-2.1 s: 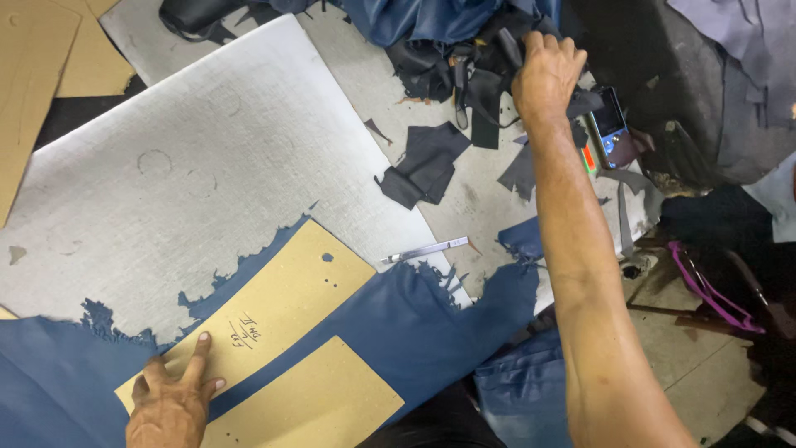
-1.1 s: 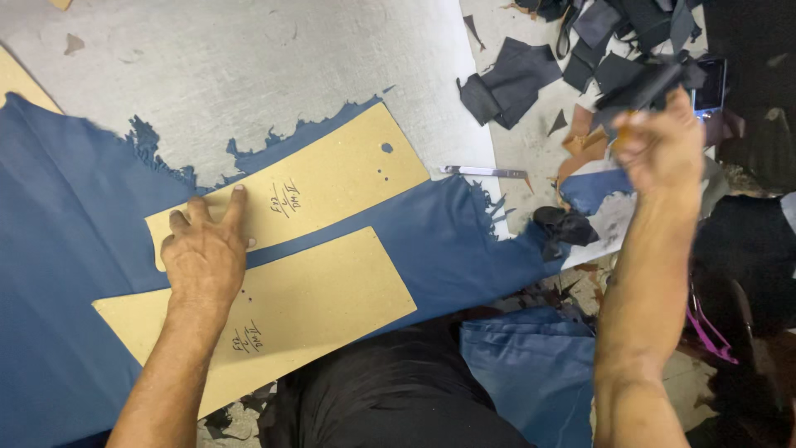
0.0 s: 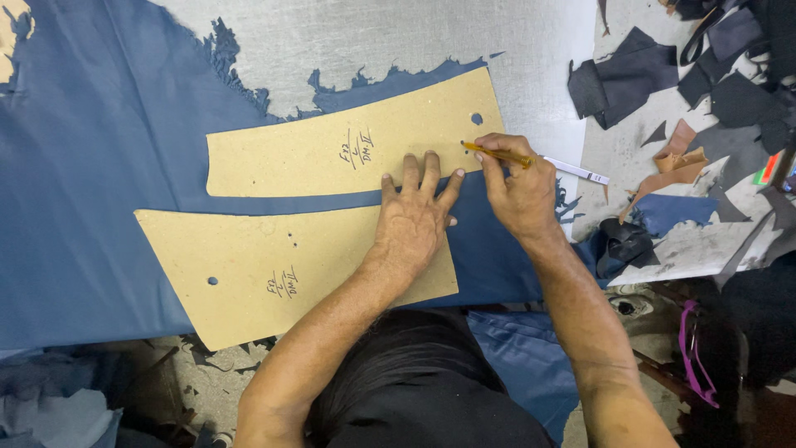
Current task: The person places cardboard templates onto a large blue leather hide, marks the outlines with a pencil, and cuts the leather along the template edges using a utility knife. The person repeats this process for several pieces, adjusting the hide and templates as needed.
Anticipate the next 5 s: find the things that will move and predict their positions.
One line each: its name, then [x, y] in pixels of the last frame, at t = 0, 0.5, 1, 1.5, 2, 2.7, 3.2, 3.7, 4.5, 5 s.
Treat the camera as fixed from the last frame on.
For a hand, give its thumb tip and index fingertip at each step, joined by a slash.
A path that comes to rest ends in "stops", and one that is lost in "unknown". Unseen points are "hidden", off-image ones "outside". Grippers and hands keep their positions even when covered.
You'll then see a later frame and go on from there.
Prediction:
yellow marking pencil: [498, 154] [501, 163] [691, 103] [709, 117] stops
long narrow curved cardboard template: [358, 144] [358, 144] [358, 144] [358, 144] [358, 144] [377, 132] [385, 132] [383, 131] outside outside
wide tapered cardboard template: [296, 271] [296, 271] [296, 271] [296, 271] [324, 260] [324, 258] [325, 266] stops
large blue leather hide: [112, 180] [112, 180] [112, 180] [112, 180] [112, 180] [112, 180] [112, 180] [112, 180] [105, 237] [116, 204]
left hand: [452, 224]/[458, 171] [449, 223]/[458, 171] [348, 175]/[347, 119] [311, 178]/[298, 124] [260, 179]/[246, 129] [263, 183]/[241, 137] [271, 180]/[253, 131] [261, 143]/[270, 127] [4, 148]/outside outside
right hand: [478, 152]/[487, 142] [485, 161]/[493, 151] [668, 129]/[700, 110] [433, 249]/[436, 224] [412, 238]/[425, 205] [336, 295]/[378, 253] [344, 296]/[382, 255] [375, 283]/[392, 240] [536, 189]/[557, 166] [575, 185]/[586, 185]

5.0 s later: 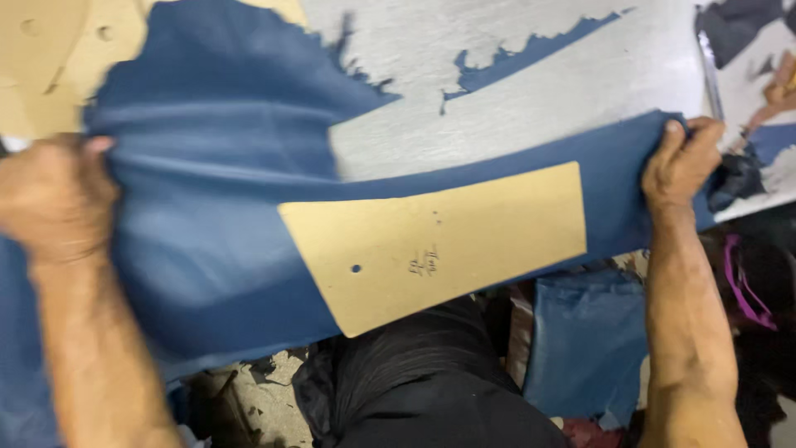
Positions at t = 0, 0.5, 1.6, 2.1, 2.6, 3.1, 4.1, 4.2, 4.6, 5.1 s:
silver utility knife: [709, 68] [709, 68] [709, 68] [709, 68] [709, 68] [709, 68] [709, 68] [709, 68] [746, 20] [269, 160]
wide tapered cardboard template: [438, 245] [438, 245] [352, 226] [437, 181] [431, 182] [439, 177] [411, 184] [419, 181] stops
large blue leather hide: [255, 205] [268, 156] [222, 228] stops
left hand: [128, 166]/[91, 170] [292, 231]/[221, 193] [330, 273]/[266, 248] [401, 234]/[344, 207] [376, 290]/[328, 257] [363, 294]/[330, 261] [343, 289]/[310, 257] [352, 287]/[319, 252] [373, 219]/[327, 182] [382, 211]/[288, 166]
right hand: [671, 126]/[681, 125] [601, 125]/[629, 97] [706, 69]/[676, 33] [586, 194]/[593, 162] [551, 199]/[564, 166] [554, 196]/[568, 167] [539, 197]/[554, 163] [586, 167]/[601, 138] [713, 60]/[726, 30] [318, 148]/[291, 139]

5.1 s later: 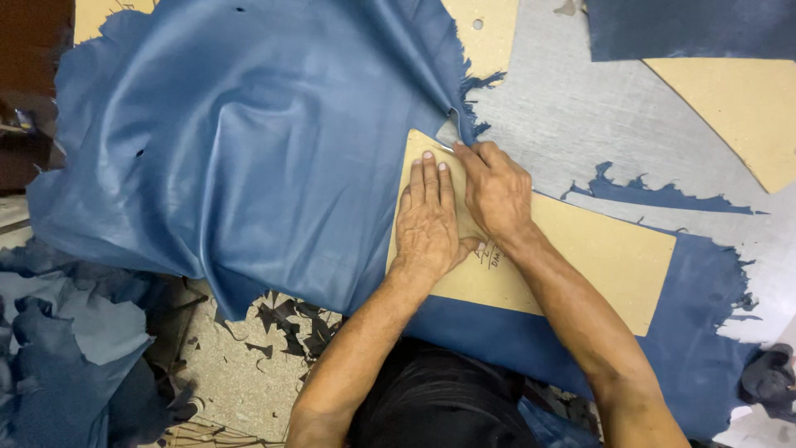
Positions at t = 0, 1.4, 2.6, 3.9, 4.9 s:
silver utility knife: [450, 148] [743, 253] [571, 350] [437, 326] [722, 367]
left hand: [477, 244]/[437, 164] [643, 310]/[664, 247] [567, 249]/[579, 231] [498, 238]/[549, 200] [459, 246]/[522, 201]
right hand: [471, 166]/[459, 146] [724, 261]/[726, 243] [560, 354]/[570, 343] [441, 336]/[444, 325] [695, 371]/[681, 342]

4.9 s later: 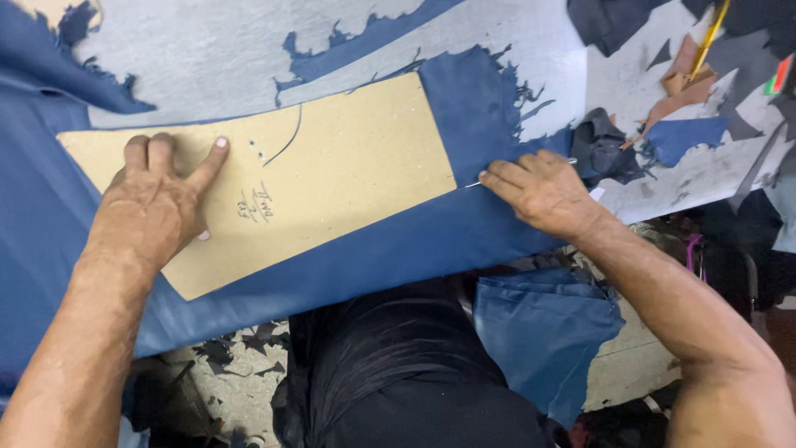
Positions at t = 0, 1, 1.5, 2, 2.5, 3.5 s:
yellow marking pencil: [709, 41] [627, 23] [252, 154] [221, 136] [342, 123] outside
silver utility knife: [522, 174] [564, 45] stops
left hand: [203, 234]/[226, 142] [215, 206]/[219, 134] [226, 206]/[214, 134] [230, 203]/[219, 130] [222, 190]/[196, 104] outside
right hand: [511, 193]/[483, 173] [593, 60]/[601, 46] [278, 150]/[277, 137] [272, 135]/[265, 123] [368, 147]/[358, 124] [533, 69]/[545, 35]

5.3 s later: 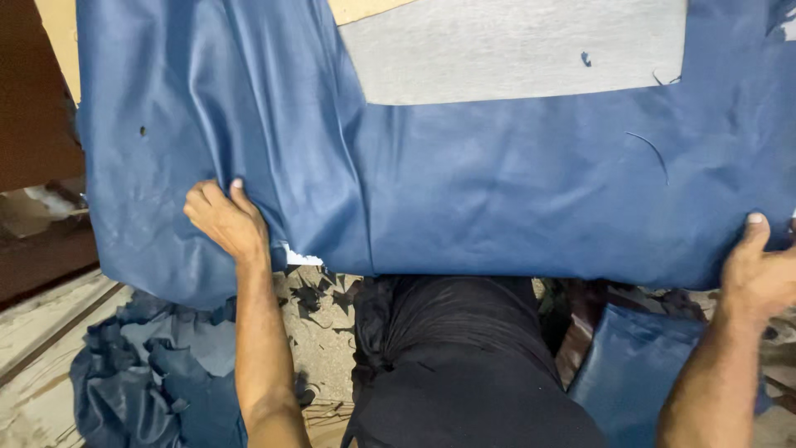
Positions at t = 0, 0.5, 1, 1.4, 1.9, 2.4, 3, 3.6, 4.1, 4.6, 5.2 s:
large blue leather hide: [361, 174] [390, 162] [366, 189] [366, 189] [366, 189] [366, 189] [349, 190] [400, 190] [345, 216] [392, 212] [400, 201]
small cardboard tab template with hole: hidden hidden outside outside outside outside outside outside outside [232, 55] outside
right hand: [756, 224]/[791, 224] outside [507, 257]/[517, 206] [680, 128]/[743, 73] [786, 107]/[783, 70] [701, 137]/[764, 96] [455, 212]/[479, 160] [480, 220]/[505, 168] [467, 208]/[490, 159] [408, 79]/[405, 65] [445, 81]/[452, 73]

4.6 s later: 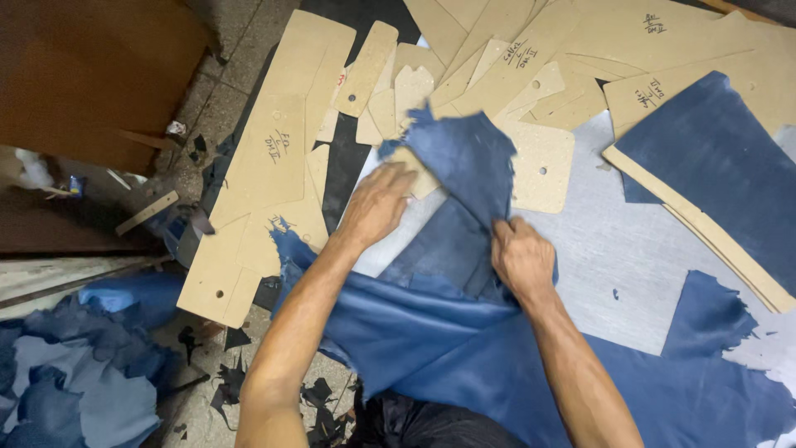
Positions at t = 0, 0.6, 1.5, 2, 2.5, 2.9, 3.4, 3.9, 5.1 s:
silver utility knife: outside outside outside outside outside outside outside outside [786, 389]
large blue leather hide: [473, 336] [477, 328] [700, 411] outside stops
small rounded cardboard template: hidden hidden hidden hidden [529, 264] [562, 383] [674, 412] [655, 414] [659, 413]
small cardboard tab template with hole: [417, 174] [465, 144] hidden hidden hidden hidden hidden hidden hidden
left hand: [410, 200]/[413, 166] [435, 195]/[433, 187] unknown
right hand: [499, 237]/[500, 227] [522, 250]/[528, 247] [542, 323]/[566, 291] [549, 443]/[566, 402] [680, 378]/[702, 341] outside/[787, 371] outside [760, 394]/[776, 383] [697, 377]/[688, 355]

